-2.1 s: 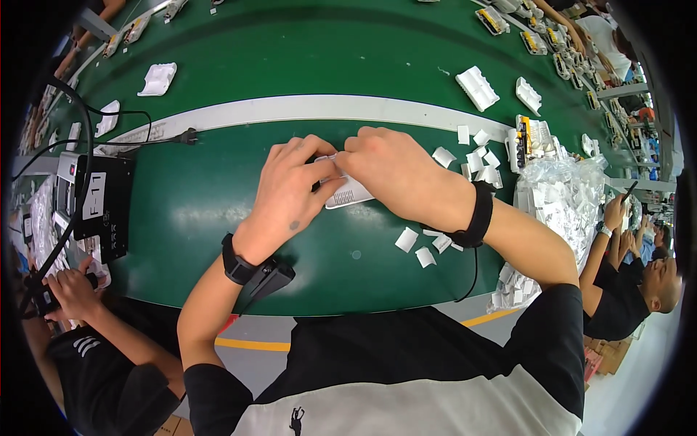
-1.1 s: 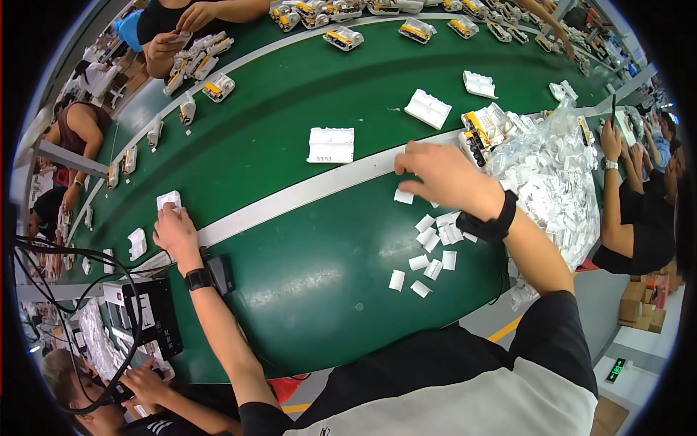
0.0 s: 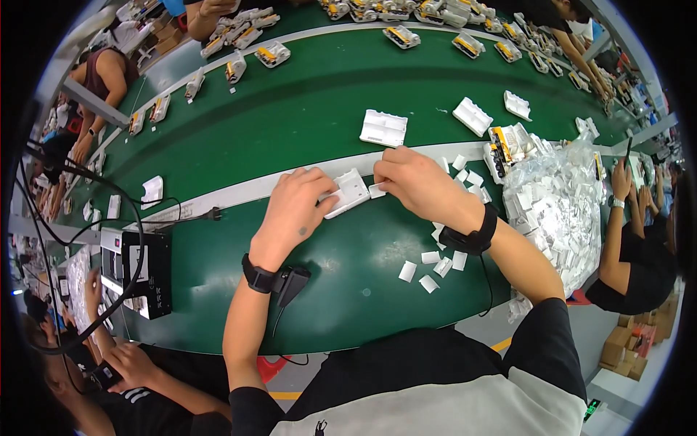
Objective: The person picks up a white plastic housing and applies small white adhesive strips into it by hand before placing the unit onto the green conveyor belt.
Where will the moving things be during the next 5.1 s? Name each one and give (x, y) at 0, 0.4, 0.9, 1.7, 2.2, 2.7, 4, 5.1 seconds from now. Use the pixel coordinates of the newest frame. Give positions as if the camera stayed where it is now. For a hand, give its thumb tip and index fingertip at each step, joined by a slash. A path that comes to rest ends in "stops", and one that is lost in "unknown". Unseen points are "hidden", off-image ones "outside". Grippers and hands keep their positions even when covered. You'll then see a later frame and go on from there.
white plastic housing: (345, 193) (347, 207) (343, 208) (345, 208) (353, 210) (357, 210) (435, 121) (435, 121)
white plastic housing: (153, 192) (153, 192) (153, 192) (153, 192) (153, 192) (153, 192) (276, 170) (319, 224)
small white strip: (377, 191) (360, 199) hidden hidden hidden hidden hidden hidden
small white strip: (442, 165) (442, 165) (442, 165) (442, 165) hidden hidden (440, 166) (397, 196)
left hand: (330, 200)/(329, 194) (345, 206)/(345, 202) (345, 207)/(343, 203) (353, 203)/(349, 203) (355, 203)/(352, 204) (352, 202)/(347, 203) (279, 170)/(277, 157) (323, 213)/(315, 205)
right hand: (383, 187)/(384, 182) (365, 194)/(367, 189) (378, 200)/(364, 195) (382, 196)/(375, 193) (379, 197)/(374, 191) (379, 197)/(371, 191) (446, 171)/(440, 159) (403, 194)/(404, 189)

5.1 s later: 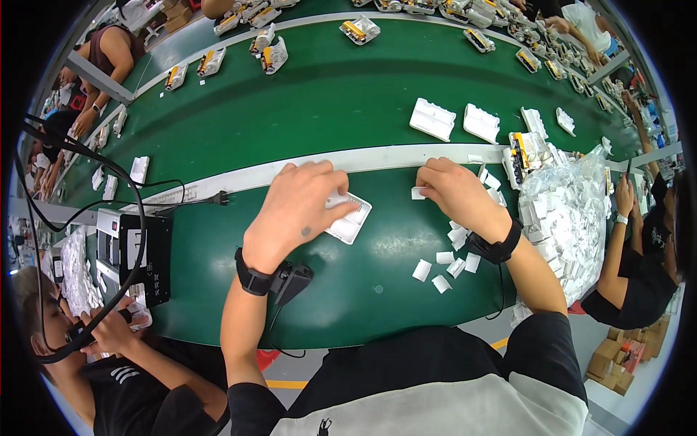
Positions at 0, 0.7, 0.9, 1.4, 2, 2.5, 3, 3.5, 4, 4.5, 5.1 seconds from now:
white plastic housing: (345, 217) (380, 205) (382, 205) (379, 206) (381, 206) (382, 208) (379, 203) (370, 200) (399, 127) stops
white plastic housing: (139, 169) (139, 169) (139, 169) (139, 169) (139, 169) (139, 169) (139, 169) (139, 169) (139, 169) (169, 153) (294, 202)
small white strip: (418, 193) (417, 186) (408, 183) hidden hidden hidden hidden hidden hidden hidden hidden
small white strip: hidden hidden hidden hidden hidden hidden hidden hidden hidden (472, 185) (453, 178)
left hand: (342, 204)/(335, 195) (352, 207)/(351, 204) (368, 206)/(364, 202) (358, 202)/(366, 200) (365, 200)/(370, 199) (369, 203)/(370, 201) (365, 199)/(362, 197) (360, 196)/(361, 190) (224, 155)/(209, 134) (182, 155)/(173, 148) (279, 176)/(279, 172)
right hand: (423, 191)/(425, 186) (422, 184)/(425, 180) (416, 183)/(418, 179) (389, 200)/(388, 197) (392, 196)/(388, 193) (393, 202)/(388, 198) (394, 198)/(385, 188) (385, 197)/(375, 190) (418, 128)/(418, 118) (479, 199)/(481, 188) (463, 199)/(463, 190)

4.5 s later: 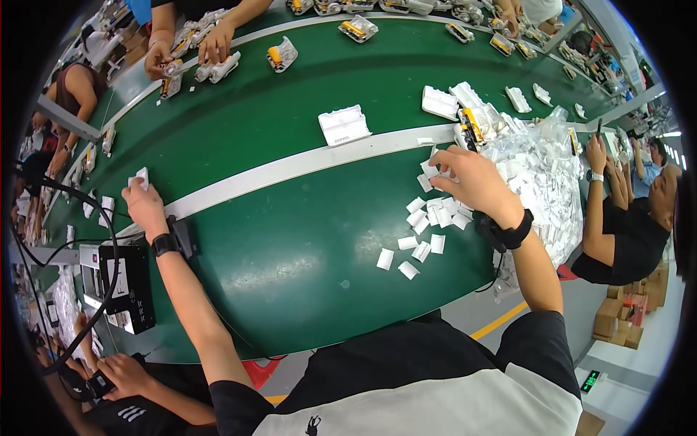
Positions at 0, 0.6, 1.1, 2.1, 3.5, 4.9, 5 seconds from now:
white plastic housing: (139, 181) (239, 211) (277, 217) (308, 227) (309, 180) (335, 118) (335, 118)
white plastic housing: (107, 210) (107, 210) (107, 210) (107, 210) (107, 210) (193, 161) (210, 161)
small white strip: (429, 168) (409, 164) (400, 183) (329, 213) hidden hidden hidden
left hand: (152, 182)/(143, 176) (237, 188)/(238, 184) (263, 207)/(264, 201) (319, 225)/(300, 227) (264, 187)/(259, 169) (197, 179)/(193, 178) (218, 177)/(214, 175)
right hand: (439, 181)/(439, 169) (422, 183)/(420, 174) (406, 180)/(407, 176) (335, 214)/(337, 211) (334, 174)/(332, 169) (405, 183)/(399, 179) (401, 185)/(395, 181)

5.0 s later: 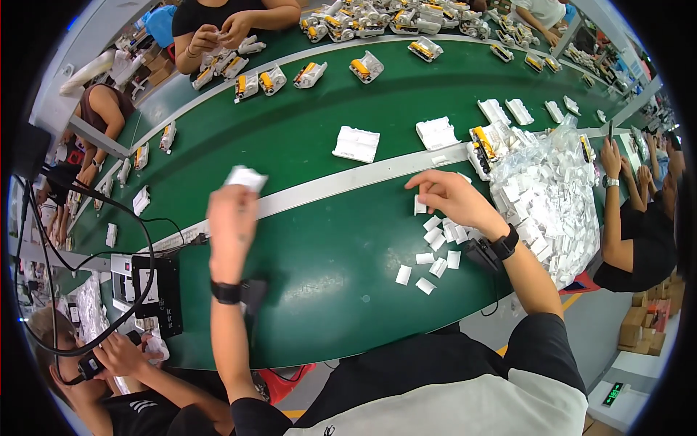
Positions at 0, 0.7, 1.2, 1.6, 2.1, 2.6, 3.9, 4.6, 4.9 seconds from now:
white plastic housing: (245, 182) (341, 228) (340, 231) (338, 233) (339, 233) (252, 190) (257, 155) stops
white plastic housing: (141, 199) (141, 199) (141, 199) (141, 199) (141, 199) (141, 199) (141, 199) (158, 188) (206, 188)
small white strip: (419, 204) (391, 223) (329, 229) hidden hidden hidden hidden hidden hidden
small white strip: hidden hidden hidden hidden hidden hidden (436, 206) (440, 216) (412, 218)
left hand: (251, 196)/(247, 194) (333, 233)/(333, 224) (337, 235)/(336, 229) (335, 237)/(334, 230) (332, 236)/(332, 229) (241, 204)/(241, 193) (212, 192)/(208, 182) (176, 186)/(163, 179) (244, 178)/(246, 169)
right hand: (421, 202)/(415, 199) (408, 217)/(406, 211) (358, 222)/(357, 217) (355, 220)/(354, 218) (352, 220)/(349, 218) (447, 179)/(440, 158) (444, 216)/(434, 203) (436, 218)/(437, 211) (417, 222)/(413, 215)

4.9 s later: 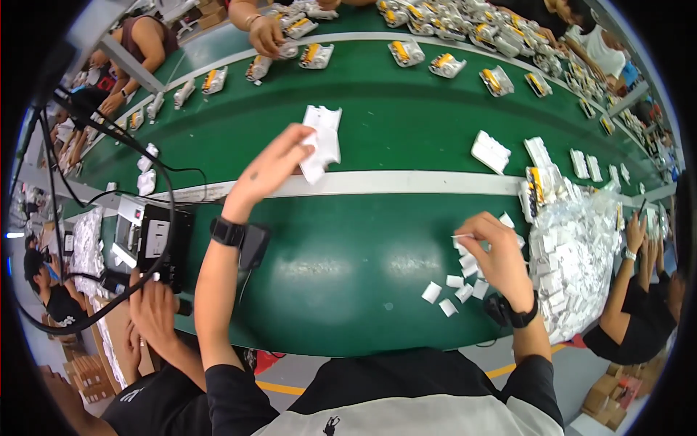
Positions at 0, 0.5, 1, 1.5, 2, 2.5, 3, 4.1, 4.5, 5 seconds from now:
white plastic housing: (317, 156) (388, 237) (382, 236) (389, 249) (385, 249) (386, 251) (383, 250) (305, 174) (329, 137) (329, 137)
white plastic housing: (146, 182) (146, 182) (146, 182) (146, 182) (146, 182) (146, 182) (146, 182) (146, 182) (146, 182) (166, 185)
small white strip: (462, 235) (433, 252) (427, 246) (391, 239) (386, 239) hidden hidden hidden hidden hidden
small white strip: (431, 292) (431, 292) (431, 292) (431, 292) (431, 292) (431, 292) (431, 292) (431, 292) (430, 288) (425, 278)
left hand: (307, 145)/(308, 135) (367, 218)/(373, 213) (364, 238)/(359, 228) (368, 238)/(371, 232) (365, 241)/(377, 229) (366, 249)/(379, 241) (367, 249)/(375, 245) (292, 178)/(291, 172) (310, 171)/(311, 144) (195, 175)/(190, 169)
right hand: (464, 241)/(464, 233) (439, 251)/(438, 248) (439, 244)/(437, 238) (399, 235)/(398, 229) (393, 235)/(393, 231) (394, 241)/(394, 237) (387, 242)/(390, 240) (455, 268)/(449, 247) (436, 295)/(430, 281) (434, 285)/(435, 280)

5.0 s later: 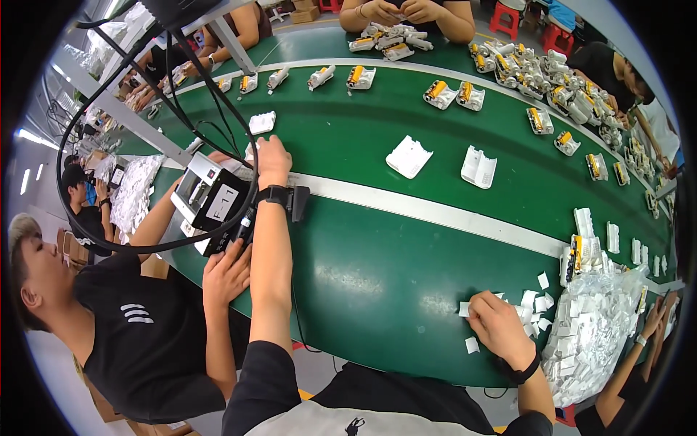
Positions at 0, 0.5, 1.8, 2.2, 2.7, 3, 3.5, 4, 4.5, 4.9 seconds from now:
white plastic housing: (254, 153) (252, 145) (430, 249) (425, 248) (420, 243) (418, 242) (420, 243) (417, 235) (420, 174) (420, 174)
white plastic housing: (261, 123) (261, 123) (261, 123) (261, 123) (261, 123) (261, 123) (261, 123) (261, 123) (261, 123) (328, 127)
small white strip: (464, 310) (468, 309) (483, 295) (439, 261) hidden hidden hidden hidden hidden hidden
left hand: (279, 153)/(274, 146) (263, 139)/(257, 128) (423, 230)/(424, 222) (408, 243)/(417, 232) (409, 242)/(410, 239) (408, 241)/(409, 239) (409, 242)/(408, 239) (404, 238)/(409, 229) (297, 139)/(295, 122) (287, 128)/(286, 117)
right hand: (469, 318)/(472, 314) (467, 313)/(468, 308) (487, 290)/(487, 286) (442, 258)/(444, 252) (429, 243)/(429, 240) (430, 240)/(428, 237) (429, 240)/(428, 237) (427, 229)/(426, 225) (470, 222)/(466, 212) (500, 307)/(504, 299)

